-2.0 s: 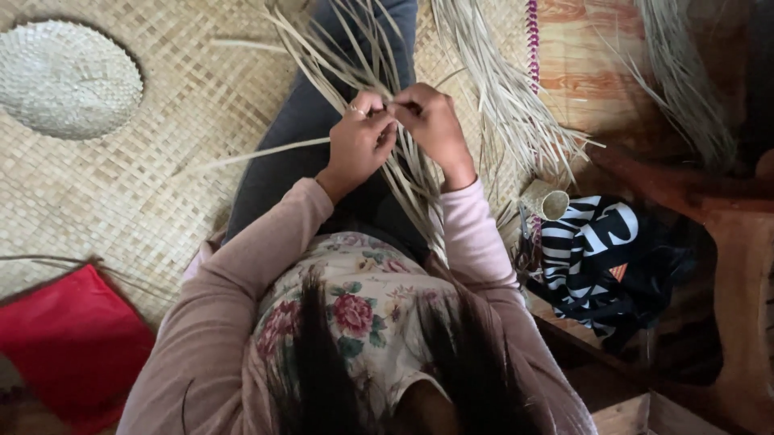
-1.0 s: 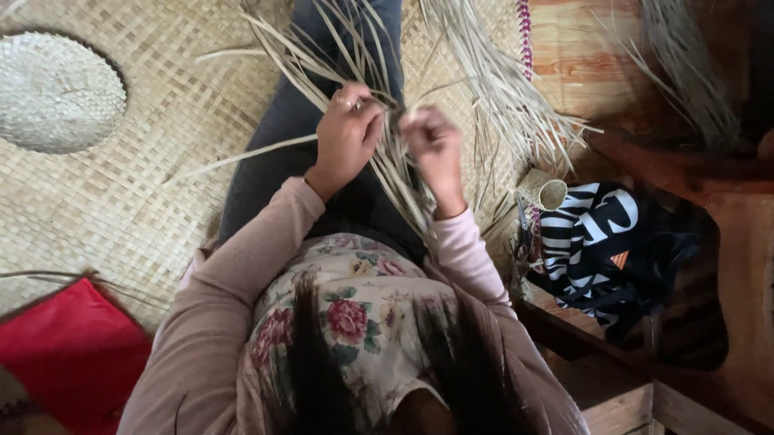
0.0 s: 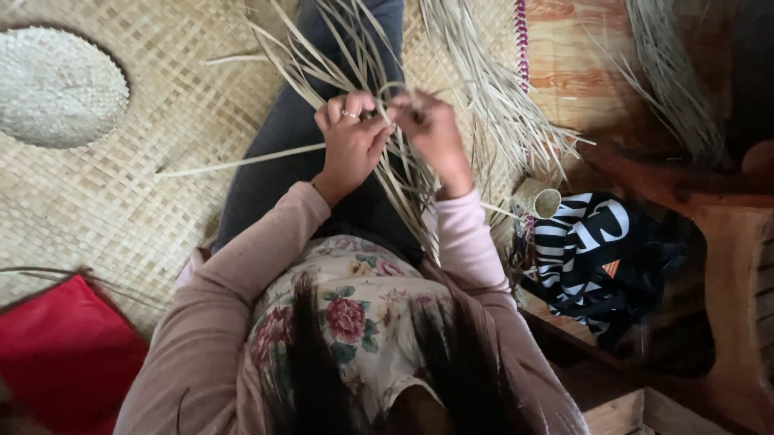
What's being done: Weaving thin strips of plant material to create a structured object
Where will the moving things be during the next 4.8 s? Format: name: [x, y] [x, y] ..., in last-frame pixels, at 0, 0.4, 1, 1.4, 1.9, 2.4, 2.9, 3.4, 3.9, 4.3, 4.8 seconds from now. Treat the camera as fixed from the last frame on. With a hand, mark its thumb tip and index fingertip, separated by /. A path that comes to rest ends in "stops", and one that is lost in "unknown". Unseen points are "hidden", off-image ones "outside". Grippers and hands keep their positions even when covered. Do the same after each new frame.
partly woven bunch of pale leaf strips: [385, 123] [385, 124] [378, 125] [380, 127] [366, 120] [389, 127] [376, 128] [376, 122] [377, 120] [379, 124] [371, 132]
left hand: [394, 127]/[386, 128] [394, 132]/[384, 133] [379, 121]/[377, 111] [387, 121]/[380, 121] [386, 132]/[378, 122] [409, 137]/[389, 142] [393, 128]/[384, 132] [385, 118]/[380, 111] [388, 113]/[383, 113] [386, 126]/[382, 122] outside
right hand: [391, 108]/[391, 102] [376, 113]/[380, 111] [394, 152]/[394, 142] [426, 132]/[435, 129] [385, 133]/[384, 133] [403, 110]/[429, 117] [389, 132]/[387, 139] [400, 125]/[401, 113] [556, 93]/[639, 48] [400, 143]/[405, 123] [398, 152]/[404, 119]

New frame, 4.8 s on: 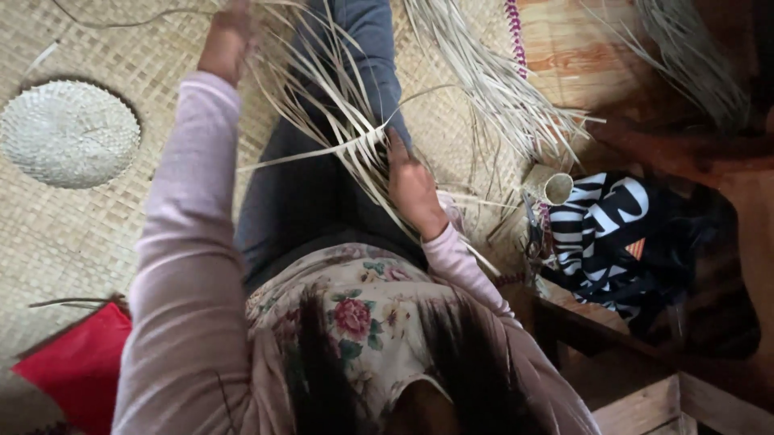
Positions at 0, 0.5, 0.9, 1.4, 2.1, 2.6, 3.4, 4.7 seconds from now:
partly woven bunch of pale leaf strips: [366, 145] [364, 156] [364, 150] [363, 149] [364, 156] [361, 156] [350, 150] [334, 137]
left hand: [249, 8]/[247, 15] [375, 144]/[385, 144] [361, 137]/[357, 144] [374, 137]/[359, 137] [295, 83]/[287, 92] [222, 51]/[220, 53] [336, 158]/[337, 157] [348, 153]/[342, 153]
right hand: [394, 162]/[396, 129] [353, 191]/[392, 140] [361, 175]/[393, 136] [365, 174]/[393, 139] [369, 173]/[394, 142] [365, 183]/[400, 136] [344, 180]/[351, 162] [328, 136]/[338, 132]

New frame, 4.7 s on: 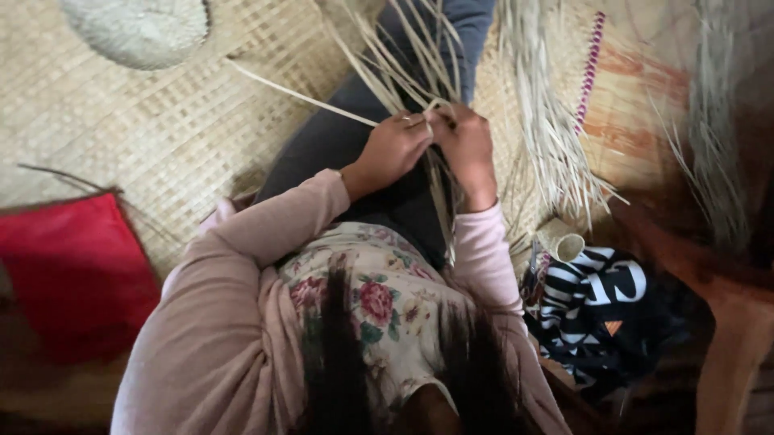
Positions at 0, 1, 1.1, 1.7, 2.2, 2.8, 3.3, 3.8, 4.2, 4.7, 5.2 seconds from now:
partly woven bunch of pale leaf strips: [429, 121] [466, 132] [463, 131] [460, 135] [450, 130] [463, 136] [458, 133] [463, 135] [459, 125] [449, 115] [455, 114]
left hand: [435, 140]/[428, 138] [434, 132]/[434, 128] [435, 132]/[434, 130] [438, 140]/[437, 133] [439, 144]/[440, 139] [440, 136]/[437, 130] [445, 135]/[433, 134] [451, 144]/[443, 139] [454, 141]/[445, 117] [402, 9]/[413, 12] [401, 92]/[385, 98]
right hand: [428, 117]/[434, 118] [448, 143]/[456, 128] [442, 147]/[457, 129] [450, 139]/[443, 134] [443, 112]/[452, 112] [440, 158]/[446, 159] [439, 150]/[456, 156] [459, 141]/[454, 147] [472, 135]/[471, 131] [467, 213]/[468, 211] [510, 189]/[528, 178]

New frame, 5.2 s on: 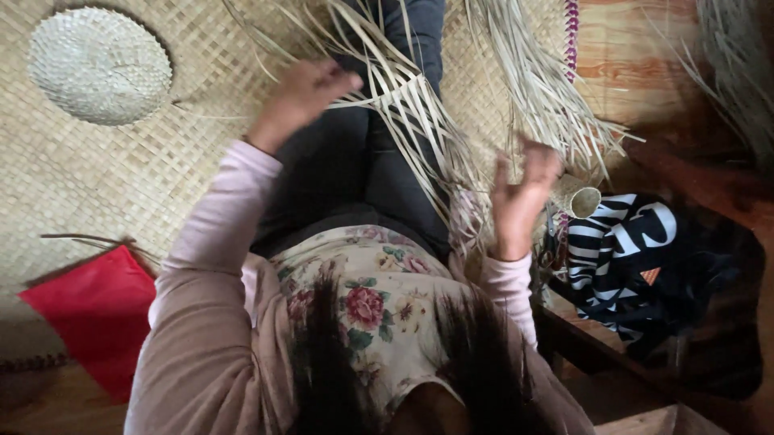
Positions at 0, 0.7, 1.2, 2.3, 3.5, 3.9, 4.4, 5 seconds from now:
partly woven bunch of pale leaf strips: [399, 97] [400, 86] [400, 95] [423, 113] stops
single long pale leaf strip: hidden hidden hidden hidden [504, 95] [483, 173] [452, 127] [503, 182]
left hand: [356, 80]/[345, 89] [372, 84]/[372, 83] [381, 103]/[377, 97] [416, 116]/[416, 103] [402, 139]/[417, 129] [474, 123]/[483, 137] [452, 113]/[464, 126] [433, 207]/[415, 215]
right hand: [492, 156]/[508, 141] [442, 155]/[433, 150] [509, 212]/[505, 209] [480, 233]/[475, 226] [496, 115]/[497, 116] [476, 171]/[476, 168] [513, 152]/[498, 146] [559, 151]/[544, 136]

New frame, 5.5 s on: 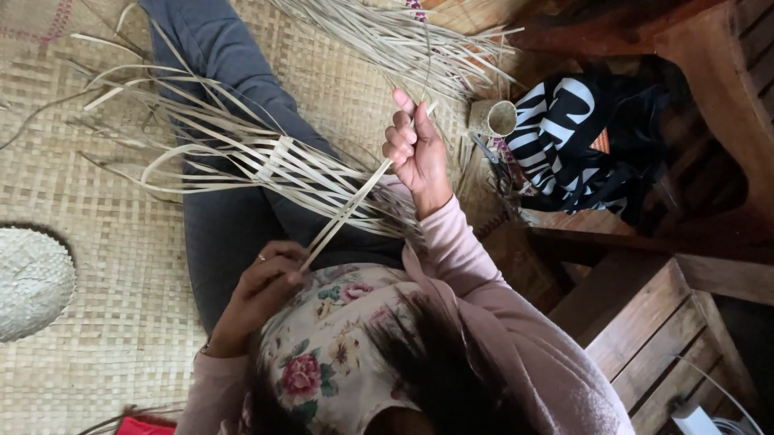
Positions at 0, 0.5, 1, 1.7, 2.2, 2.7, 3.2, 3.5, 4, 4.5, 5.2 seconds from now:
single long pale leaf strip: [369, 185] [362, 181] [363, 214] [364, 176] [363, 178] [343, 182] [490, 133] hidden hidden hidden hidden
thin leaf scraps: [419, 113] [419, 113] [419, 113] [419, 113] [419, 113] [419, 113] [419, 113] [419, 113] [419, 113] [421, 101] [456, 136]
left hand: [297, 275]/[304, 281] [287, 257]/[298, 263] [246, 225]/[261, 228] [299, 248]/[308, 259] [263, 256]/[272, 274] [228, 230]/[235, 233] [362, 196]/[365, 169] [386, 199]/[370, 166] [387, 215]/[376, 186] stops
right hand: [426, 105]/[398, 93] [427, 104]/[394, 90] [413, 117]/[387, 119] [409, 121]/[390, 114] [439, 105]/[419, 88] [452, 108]/[431, 107] [681, 84]/[668, 80] [496, 95]/[485, 88] [358, 150]/[372, 124] [433, 126]/[425, 120] [486, 159]/[489, 136]

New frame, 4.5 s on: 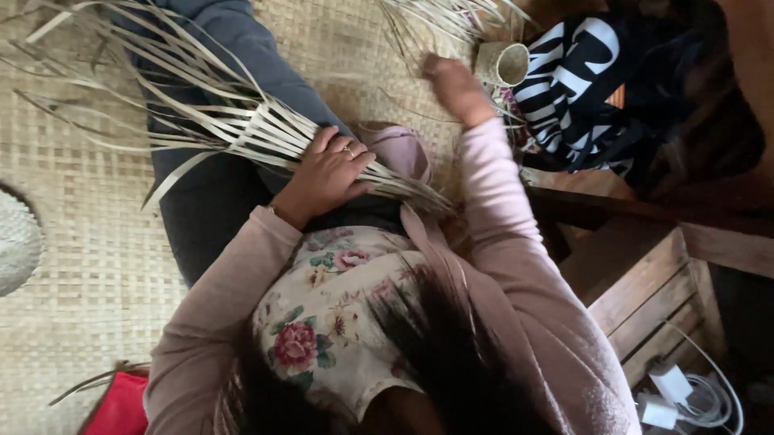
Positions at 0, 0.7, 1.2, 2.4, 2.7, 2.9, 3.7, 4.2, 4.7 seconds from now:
partly woven bunch of pale leaf strips: [250, 127] [256, 128] [256, 130] [254, 128] [250, 133] [246, 125] [263, 128] [263, 126] [260, 157]
thin leaf scraps: [417, 54] [452, 96] [449, 92] hidden hidden hidden hidden hidden hidden
left hand: [372, 190]/[369, 158] [371, 190]/[367, 158] [370, 190]/[366, 160] [368, 193]/[360, 164] [364, 193]/[362, 164] [379, 208]/[382, 175] [378, 213]/[373, 180] [376, 213]/[374, 180] [394, 223]/[397, 194]
right hand: [429, 84]/[421, 76] [486, 122]/[492, 96] [474, 110]/[476, 111] [359, 116]/[370, 99] [389, 110]/[390, 89] [396, 128]/[408, 127] [394, 115]/[408, 71] [369, 128]/[367, 111] [373, 51]/[379, 45]

